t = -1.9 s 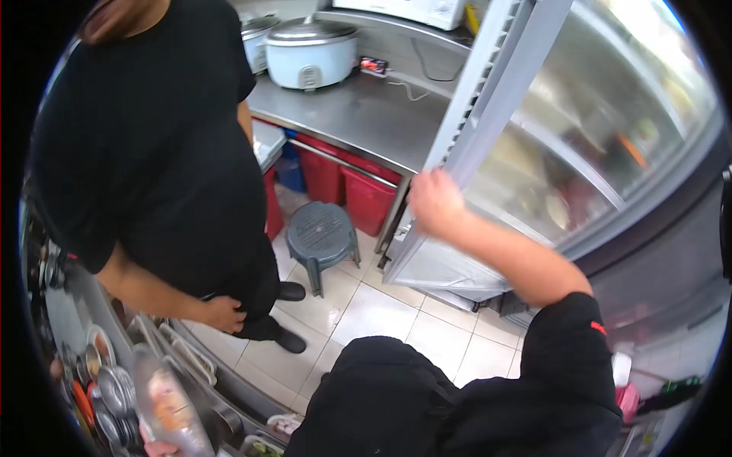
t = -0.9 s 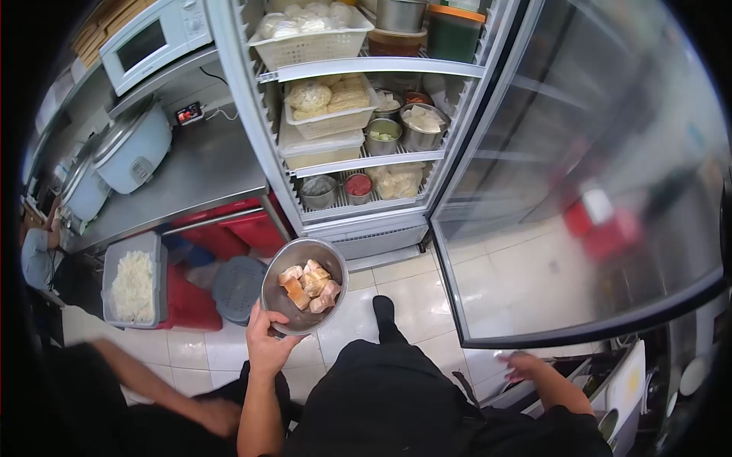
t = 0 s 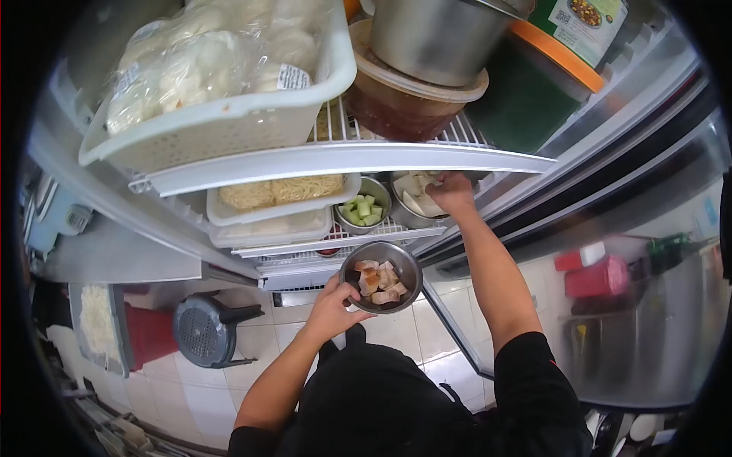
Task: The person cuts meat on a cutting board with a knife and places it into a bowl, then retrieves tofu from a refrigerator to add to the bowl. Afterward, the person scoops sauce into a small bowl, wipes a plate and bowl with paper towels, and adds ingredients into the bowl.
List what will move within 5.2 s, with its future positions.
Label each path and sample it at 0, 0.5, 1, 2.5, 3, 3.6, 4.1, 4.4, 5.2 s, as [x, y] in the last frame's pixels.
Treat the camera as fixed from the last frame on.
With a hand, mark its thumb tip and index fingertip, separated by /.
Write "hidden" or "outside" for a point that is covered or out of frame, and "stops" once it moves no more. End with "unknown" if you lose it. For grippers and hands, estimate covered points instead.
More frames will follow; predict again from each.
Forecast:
steel bowl with meat pieces: [381, 276] [396, 264] [389, 270] [410, 257] [407, 257] [404, 256] [396, 256] [393, 259] [379, 266]
white tofu triangle: hidden [385, 249] [376, 254] [397, 241] [394, 241] [388, 242] [384, 244] [381, 245] [366, 249]
white tofu triangle: hidden hidden hidden [414, 275] [411, 273] [407, 273] [401, 273] [397, 275] [383, 282]
white tofu triangle: hidden hidden hidden hidden hidden [419, 244] [412, 242] [409, 244] [392, 249]
white tofu triangle: hidden hidden hidden hidden hidden hidden hidden [425, 202] [350, 269]
left hand: [372, 315]/[355, 300] [383, 300]/[370, 286] [377, 305]/[364, 291] [395, 293]/[384, 279] [393, 293]/[381, 279] [386, 295]/[376, 279] [382, 294]/[371, 280] [379, 297]/[369, 282] [366, 305]/[355, 290]
right hand: [430, 187]/[440, 179] [430, 201]/[440, 191] [415, 201]/[429, 200] [397, 200]/[408, 178] [421, 227]/[426, 209] [397, 208]/[413, 196] [411, 206]/[419, 201] [427, 202]/[427, 195] [432, 178]/[431, 168]

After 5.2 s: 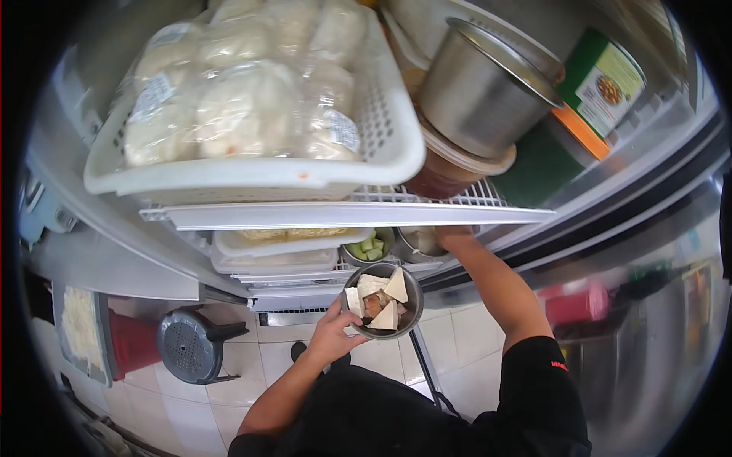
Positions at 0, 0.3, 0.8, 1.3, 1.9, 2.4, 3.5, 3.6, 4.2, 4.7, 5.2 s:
glass refrigerator door: [600, 314] [600, 314] [600, 314] [600, 314] [600, 314] [600, 314] [600, 314] [600, 314] [600, 314] [637, 326] [603, 361]
steel bowl with meat pieces: [382, 300] [379, 301] [377, 302] [368, 310] [312, 399] outside hidden hidden hidden hidden hidden
white tofu triangle: [371, 283] [368, 284] [367, 286] [359, 292] [286, 372] outside hidden hidden hidden hidden hidden
white tofu triangle: [385, 316] [384, 317] [382, 318] [377, 324] [336, 391] outside hidden hidden hidden hidden hidden
white tofu triangle: [396, 284] [394, 287] [391, 288] [386, 296] [312, 356] outside hidden hidden hidden hidden hidden
white tofu triangle: [353, 302] [353, 300] [350, 301] [347, 307] [297, 400] outside hidden hidden hidden hidden hidden
white tofu triangle: hidden hidden hidden hidden [335, 354] outside hidden hidden hidden hidden hidden
left hand: [368, 338]/[357, 323] [368, 338]/[358, 323] [368, 338]/[355, 323] [365, 340]/[353, 328] [343, 413]/[322, 414] outside unknown
right hand: [436, 217]/[435, 206] [435, 218]/[435, 208] [431, 211]/[433, 202] [443, 206]/[442, 189] [343, 366]/[316, 346] unknown

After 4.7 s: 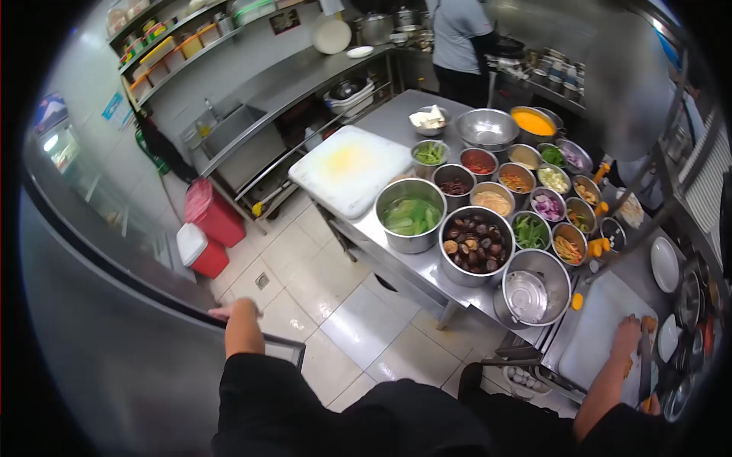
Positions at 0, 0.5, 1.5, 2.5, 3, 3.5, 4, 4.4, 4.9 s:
glass refrigerator door: [126, 348] [178, 319] hidden hidden hidden hidden hidden hidden hidden
left hand: [267, 318]/[243, 317] [262, 344]/[252, 332] outside/[485, 456] outside unknown
right hand: [624, 321]/[623, 323] [547, 454]/[549, 452] unknown

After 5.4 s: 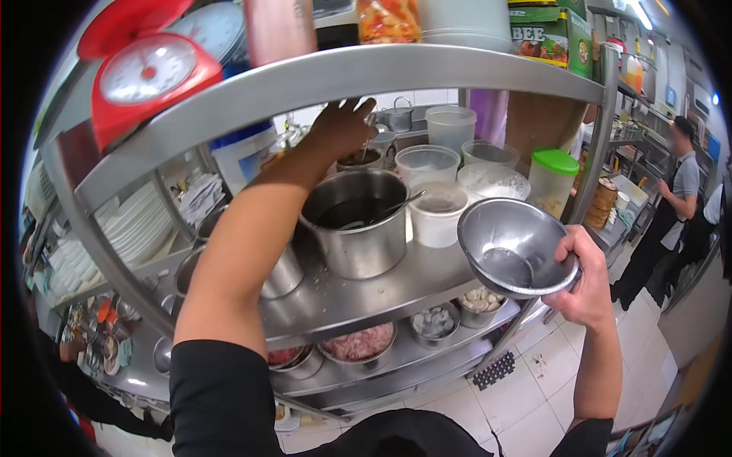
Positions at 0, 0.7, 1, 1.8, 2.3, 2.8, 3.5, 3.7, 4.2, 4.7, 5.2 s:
small steel sauce bowl: [517, 248] [495, 180] [447, 164] [412, 153] [451, 149] [462, 156] [447, 163] [446, 169] [454, 172] [457, 161] [517, 223]
metal sauce spoon: [366, 146] hidden hidden [358, 153] [355, 150] [355, 147] [423, 138] [440, 145] [458, 153] [397, 122] [424, 169]
left hand: [363, 139]/[367, 130] [370, 148]/[372, 127] [361, 145]/[362, 124] [351, 137]/[348, 121] [343, 136]/[339, 123] [348, 134]/[342, 123] [370, 138]/[368, 128] [389, 145]/[393, 139] [406, 156]/[409, 150] [358, 113]/[354, 103] [419, 250]/[400, 235]
right hand: [541, 295]/[565, 261] [526, 204]/[544, 172] [466, 173]/[482, 144] [424, 157]/[431, 117] [467, 159]/[486, 136] [484, 170]/[501, 146] [481, 190]/[493, 157] [486, 198]/[495, 159] [498, 204]/[508, 165] [499, 189]/[511, 160] [561, 256]/[567, 207]

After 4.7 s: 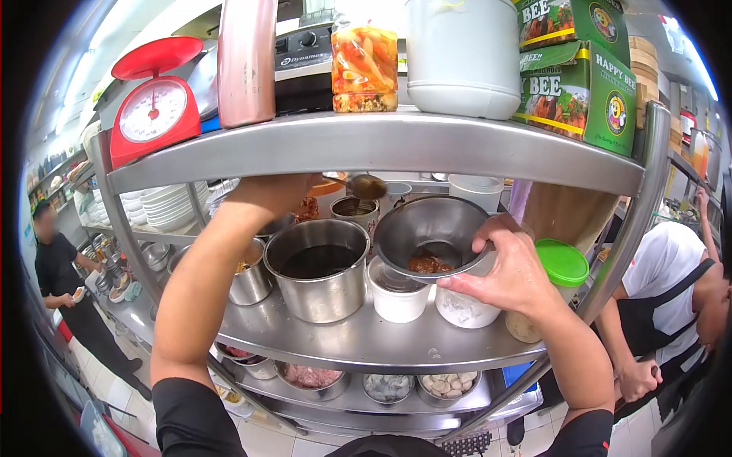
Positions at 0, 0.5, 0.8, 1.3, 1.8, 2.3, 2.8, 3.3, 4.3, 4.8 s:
small steel sauce bowl: [433, 236] [462, 331] [324, 440] outside [364, 409] [358, 404] stops
metal sauce spoon: [357, 185] [286, 253] hidden hidden hidden hidden hidden hidden hidden hidden
white paper towel: hidden hidden hidden [429, 394] [429, 394] [429, 394] [435, 372] [418, 376] [344, 370] [335, 377]
tan clay pot: hidden hidden hidden [414, 395] [414, 395] [414, 395] [414, 395] [414, 395] [445, 380] [439, 395]
tan clay pot lid: hidden hidden hidden hidden hidden hidden hidden hidden [448, 376] [440, 392]
left hand: [321, 170]/[324, 158] [259, 320]/[262, 301] [266, 455]/[284, 440] outside [355, 423]/[349, 421] [402, 424]/[402, 421] [438, 382]/[438, 377] [417, 389]/[410, 381] [345, 392]/[341, 387] [436, 384]/[437, 381]
right hand: [446, 286]/[484, 252] [469, 394]/[513, 339] outside/[351, 439] [405, 454]/[408, 441] [461, 380]/[453, 391] [455, 393]/[447, 400] [457, 389]/[452, 390] [442, 389]/[437, 386] [455, 382]/[455, 384] [466, 377]/[464, 377]

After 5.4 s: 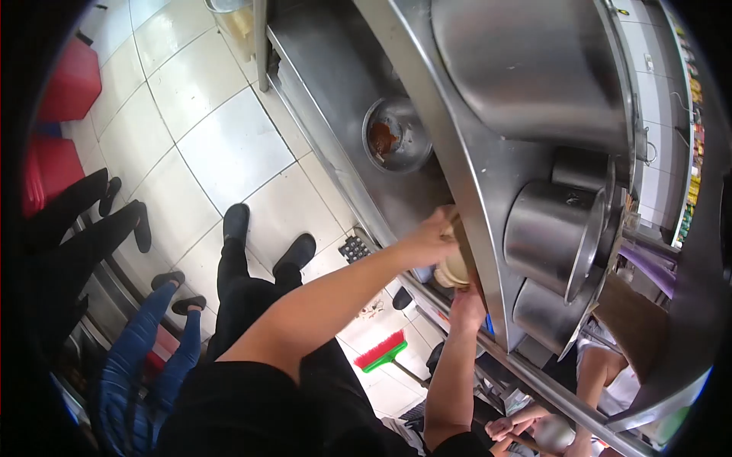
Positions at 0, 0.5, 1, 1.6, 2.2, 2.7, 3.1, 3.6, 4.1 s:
small steel sauce bowl: [397, 135] [393, 131] [395, 125] [397, 133] [397, 133] [397, 133] [397, 133] [397, 132] [385, 117]
tan clay pot: [453, 260] [317, 266] [291, 241] [305, 209] [324, 199] [289, 198] [310, 113] [326, 78] [360, 104]
tan clay pot lid: [457, 263] [316, 265] [287, 237] [301, 206] [336, 213] [391, 229] [428, 214] [438, 213] [438, 213]
left hand: [453, 241]/[455, 220] [293, 270]/[294, 242] [265, 251]/[267, 222] [281, 216]/[275, 188] [305, 226]/[285, 178] [258, 206]/[242, 175] [270, 119]/[270, 110] [293, 76]/[286, 62] [351, 120]/[343, 101]
right hand: [474, 271]/[478, 265] [373, 171]/[388, 159] [371, 163]/[383, 157] [355, 238]/[374, 223] [338, 203]/[339, 203] [404, 234]/[401, 230] [432, 232]/[428, 227] [404, 161]/[394, 164] [401, 148]/[391, 147]

